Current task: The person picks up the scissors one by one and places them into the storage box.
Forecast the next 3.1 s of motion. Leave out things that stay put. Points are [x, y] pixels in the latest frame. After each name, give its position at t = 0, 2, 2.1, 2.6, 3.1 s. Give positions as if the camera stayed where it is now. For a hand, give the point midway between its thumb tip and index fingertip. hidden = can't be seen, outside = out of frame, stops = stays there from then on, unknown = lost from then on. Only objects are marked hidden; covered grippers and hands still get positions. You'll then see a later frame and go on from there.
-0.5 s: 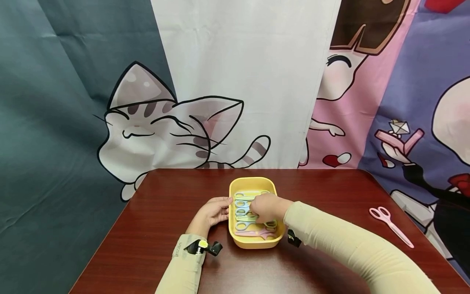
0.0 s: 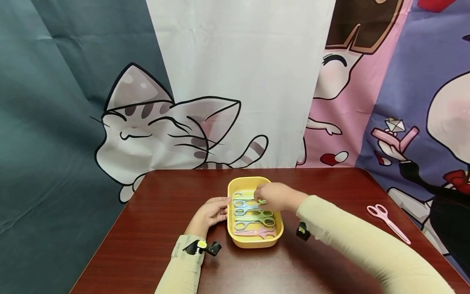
pink scissors: [387, 221] hidden [339, 198] [279, 198] [253, 222]

